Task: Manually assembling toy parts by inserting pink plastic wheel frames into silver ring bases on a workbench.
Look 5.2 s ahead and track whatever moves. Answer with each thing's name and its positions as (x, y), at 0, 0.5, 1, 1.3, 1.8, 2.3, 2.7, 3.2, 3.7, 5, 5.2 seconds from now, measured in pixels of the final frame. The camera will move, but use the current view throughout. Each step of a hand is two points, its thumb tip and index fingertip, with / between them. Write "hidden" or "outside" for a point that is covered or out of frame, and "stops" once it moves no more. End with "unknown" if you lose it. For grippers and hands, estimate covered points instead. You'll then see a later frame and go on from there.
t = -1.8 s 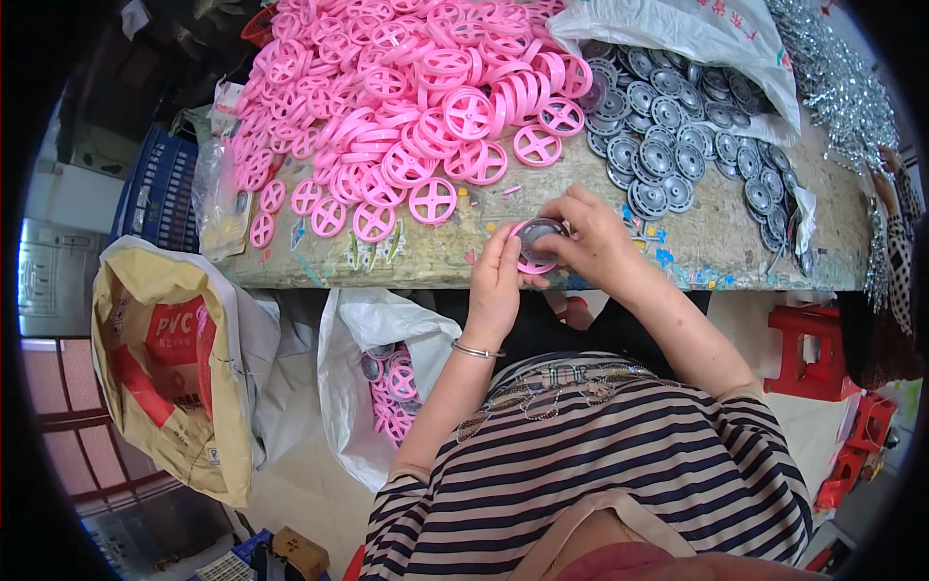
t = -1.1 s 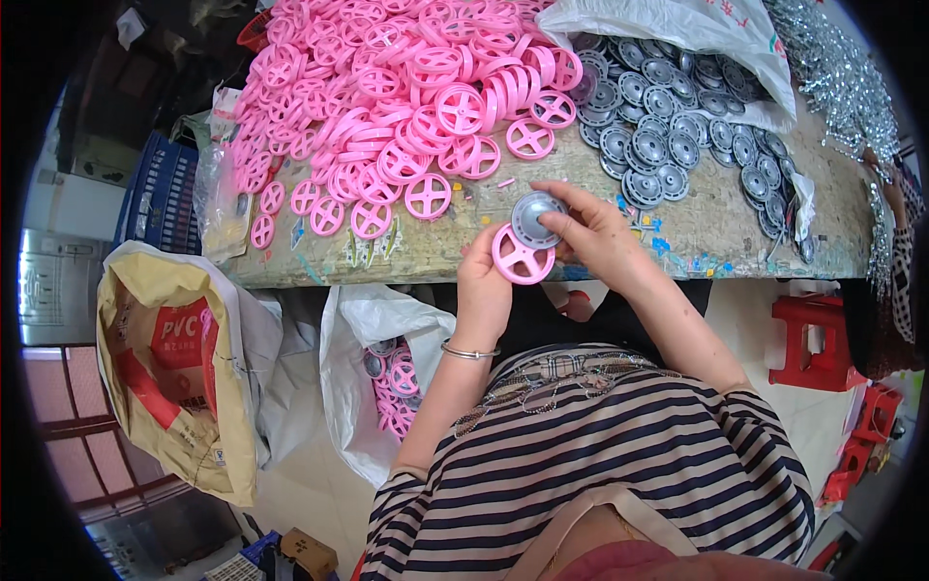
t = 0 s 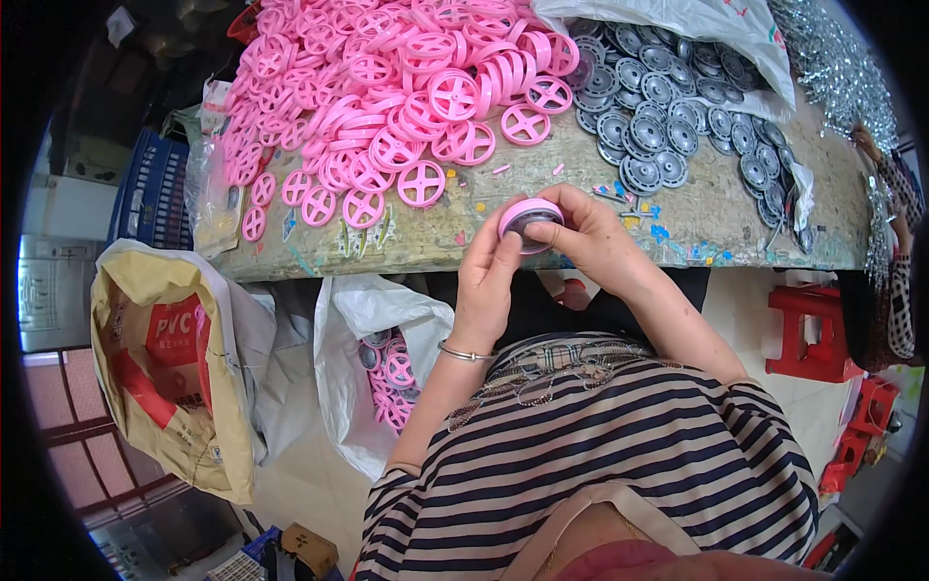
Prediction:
pink wheel frame: (530, 225) (509, 250) hidden hidden hidden hidden hidden hidden hidden hidden hidden
silver disc: (531, 229) (510, 255) hidden hidden hidden hidden hidden hidden hidden hidden hidden
pink wheel frame: (525, 125) (525, 125) (525, 125) (489, 211) (504, 209) (507, 207) (514, 211) (475, 249) hidden hidden hidden
silver disc: (576, 70) (576, 70) (576, 70) (576, 70) (580, 76) (510, 208) (515, 211) (475, 251) hidden hidden hidden
pink wheel frame: hidden hidden hidden hidden hidden hidden hidden (546, 52) (548, 57) (529, 212) (529, 200)
silver disc: hidden hidden hidden hidden hidden hidden hidden hidden hidden (618, 69) (570, 141)
left hand: (518, 231)/(516, 201) (507, 251)/(504, 225) (361, 346)/(342, 332) (478, 224)/(480, 200) (489, 209)/(499, 195) (484, 205)/(509, 195) (509, 223)/(514, 201) (445, 248)/(457, 233) (353, 345)/(347, 337) (517, 208)/(519, 198) (522, 221)/(521, 200)
right hand: (532, 231)/(528, 215) (516, 244)/(510, 236) (526, 148)/(535, 138) (504, 238)/(504, 215) (580, 76)/(592, 70) (545, 238)/(514, 205) (527, 224)/(521, 184) (517, 233)/(512, 215) (553, 56)/(563, 50) (618, 76)/(623, 61) (576, 140)/(564, 113)

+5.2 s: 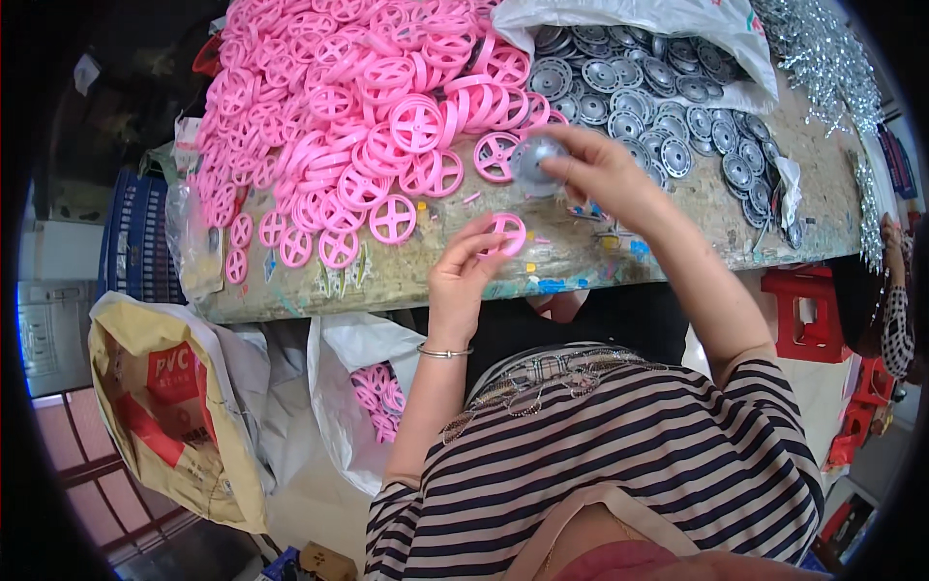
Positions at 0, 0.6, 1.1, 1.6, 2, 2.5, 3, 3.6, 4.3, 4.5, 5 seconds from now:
pink wheel frame: (499, 235) (475, 240) (489, 248) (498, 253) (387, 310) hidden hidden hidden hidden hidden hidden
silver disc: (539, 166) (523, 213) (506, 231) (502, 252) (389, 312) hidden hidden hidden hidden hidden hidden
pink wheel frame: (498, 157) (498, 157) (498, 157) (498, 157) (498, 157) (505, 150) (461, 246) (468, 242) (478, 256) (474, 264) (366, 349)
silver disc: (551, 161) (551, 161) (551, 161) (551, 161) (551, 161) (522, 157) (493, 154) (475, 241) (482, 257) (476, 266) (374, 348)
left hand: (496, 252)/(494, 230) (474, 244)/(460, 215) (500, 266)/(493, 226) (490, 254)/(488, 217) (368, 318)/(364, 291) (363, 363)/(352, 349) (457, 246)/(463, 234) (468, 253)/(461, 222) (472, 260)/(465, 229) (481, 256)/(469, 227) (364, 345)/(359, 327)
right hand: (545, 164)/(531, 135) (526, 211)/(515, 181) (513, 230)/(504, 196) (506, 249)/(502, 235) (532, 204)/(526, 198) (505, 168)/(515, 157) (486, 171)/(489, 144) (487, 235)/(476, 200) (482, 251)/(477, 239) (479, 256)/(475, 249) (497, 151)/(501, 107)

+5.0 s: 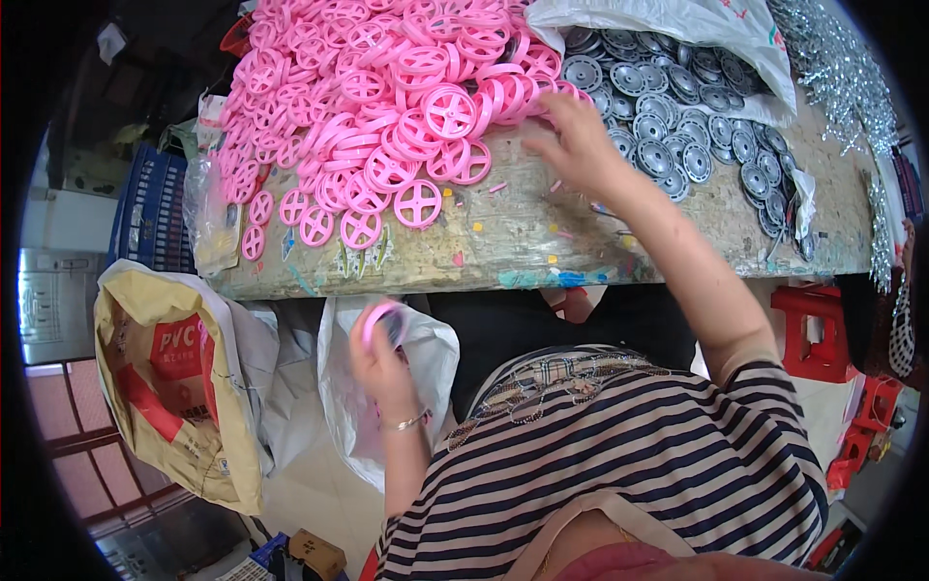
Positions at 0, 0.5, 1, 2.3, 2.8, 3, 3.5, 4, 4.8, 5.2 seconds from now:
pink wheel frame: hidden (567, 91) (497, 214) (498, 238) (500, 237) (504, 243) (371, 365) hidden hidden hidden
silver disc: hidden hidden hidden (495, 229) (500, 239) (505, 246) (372, 365) hidden hidden hidden
pink wheel frame: hidden hidden hidden hidden hidden hidden hidden (506, 170) (512, 216) (514, 222)
silver disc: hidden hidden hidden (576, 78) (576, 78) (576, 78) (576, 78) (576, 78) (571, 79) (517, 222)
left hand: (379, 325)/(376, 307) (398, 327)/(379, 306) (487, 220)/(493, 216) (483, 241)/(479, 212) (487, 249)/(481, 217) (489, 252)/(480, 224) (352, 359)/(351, 349) (461, 265)/(456, 230) (490, 217)/(501, 199) (499, 224)/(512, 203)
right hand: (526, 142)/(532, 100) (548, 113)/(562, 76) (558, 111)/(556, 97) (532, 252)/(499, 223) (513, 235)/(507, 211) (515, 250)/(512, 233) (534, 115)/(530, 80) (518, 182)/(502, 158) (577, 86)/(578, 77) (546, 243)/(514, 203)

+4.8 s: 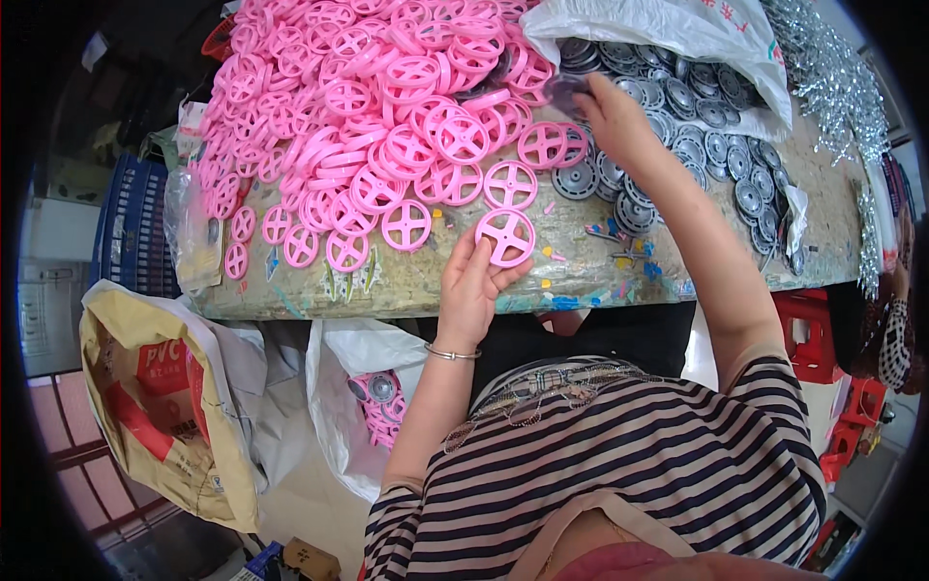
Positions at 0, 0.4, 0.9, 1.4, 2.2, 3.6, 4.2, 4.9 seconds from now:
pink wheel frame: (505, 238) (508, 245) (519, 252) (359, 392) hidden hidden hidden hidden
silver disc: (568, 94) (511, 245) (518, 255) (362, 392) hidden hidden hidden hidden
pink wheel frame: (509, 186) (509, 186) (509, 186) (509, 186) (509, 186) (519, 240) (521, 249) hidden
silver disc: hidden hidden hidden hidden (554, 174) (521, 240) (522, 254) hidden
left hand: (483, 240)/(494, 220) (493, 247)/(505, 225) (511, 259)/(516, 231) (342, 384)/(342, 379) (504, 250)/(496, 221) (506, 253)/(509, 226) (507, 255)/(507, 229) (365, 355)/(352, 336)
right hand: (574, 102)/(575, 92) (539, 266)/(508, 226) (529, 261)/(524, 239) (508, 87)/(521, 70) (573, 180)/(558, 159) (534, 232)/(521, 198) (520, 242)/(523, 236) (534, 179)/(542, 115)

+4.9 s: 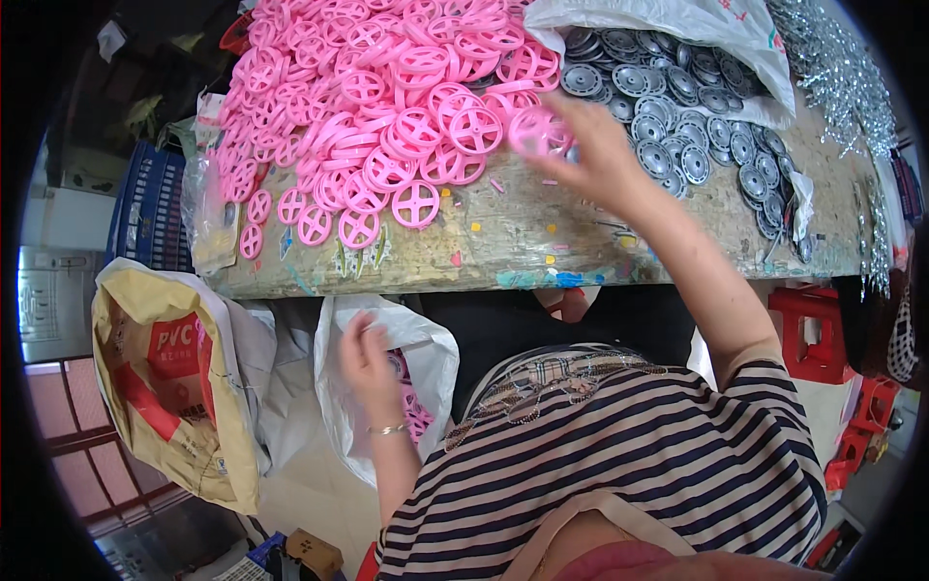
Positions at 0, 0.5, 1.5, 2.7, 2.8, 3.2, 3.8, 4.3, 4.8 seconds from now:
pink wheel frame: (536, 134) (515, 221) (522, 225) hidden hidden hidden hidden hidden hidden
silver disc: (579, 159) (580, 158) (522, 229) hidden hidden hidden hidden hidden hidden
pink wheel frame: (566, 126) (566, 126) (566, 126) (509, 233) (517, 229) (494, 231) (497, 243) (516, 243) (365, 359)
silver disc: hidden hidden (585, 126) (548, 134) (554, 127) (553, 137) (512, 231) (516, 247) (370, 360)
left hand: (371, 330)/(360, 313) (497, 218)/(506, 200) (512, 235)/(518, 210) (493, 229)/(499, 209) (499, 224)/(504, 205) (478, 232)/(490, 209) (505, 242)/(500, 217) (503, 243)/(511, 214) (355, 358)/(355, 345)
right hand: (537, 158)/(544, 97) (583, 164)/(597, 132) (529, 238)/(525, 213) (546, 145)/(558, 118) (556, 136)/(568, 103) (552, 143)/(552, 134) (518, 228)/(505, 201) (523, 246)/(514, 226) (474, 172)/(477, 124)

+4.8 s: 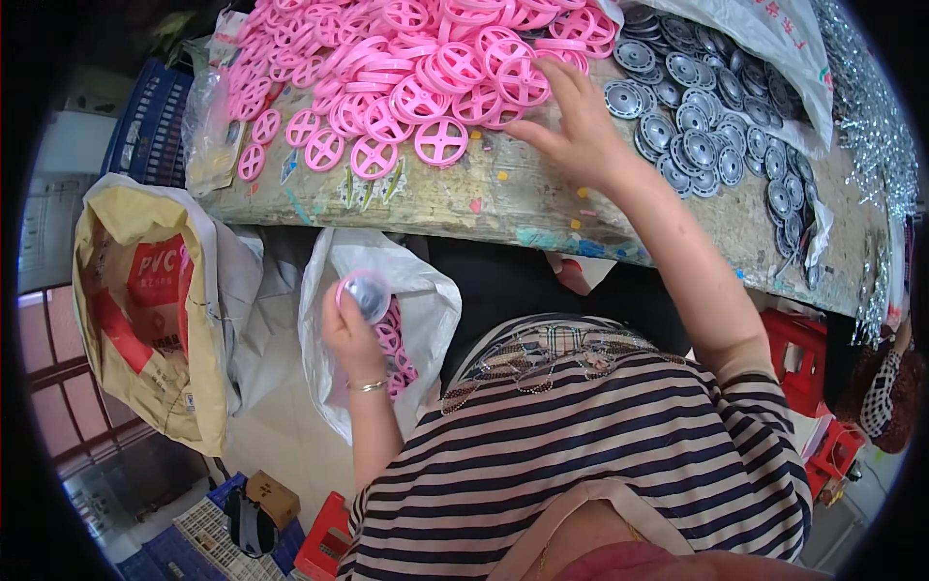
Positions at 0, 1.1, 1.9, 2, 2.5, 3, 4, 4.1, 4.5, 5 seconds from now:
pink wheel frame: (523, 83) (543, 194) (583, 176) (578, 184) (352, 293) hidden hidden hidden hidden hidden
silver disc: (626, 99) (628, 95) (590, 174) (585, 182) (354, 293) hidden hidden hidden hidden hidden
pink wheel frame: hidden (549, 87) (549, 87) (549, 87) (549, 87) (549, 137) (547, 166) (552, 169) (534, 196) hidden
silver disc: hidden hidden (647, 93) (647, 93) (647, 93) (647, 93) (557, 156) (560, 161) (542, 190) hidden
left hand: (348, 294)/(349, 281) (522, 187)/(539, 177) (567, 184)/(572, 152) (562, 192)/(568, 162) (333, 297)/(336, 280) (463, 219)/(452, 184) (538, 173)/(539, 145) (543, 177)/(542, 144) (516, 200)/(520, 173) (351, 308)/(340, 297)
right hand: (519, 115)/(531, 67) (621, 105)/(630, 69) (587, 180)/(574, 152) (581, 190)/(571, 167) (564, 111)/(575, 70) (546, 163)/(556, 98) (573, 164)/(562, 128) (570, 165)/(562, 128) (549, 191)/(545, 181) (572, 123)/(577, 71)

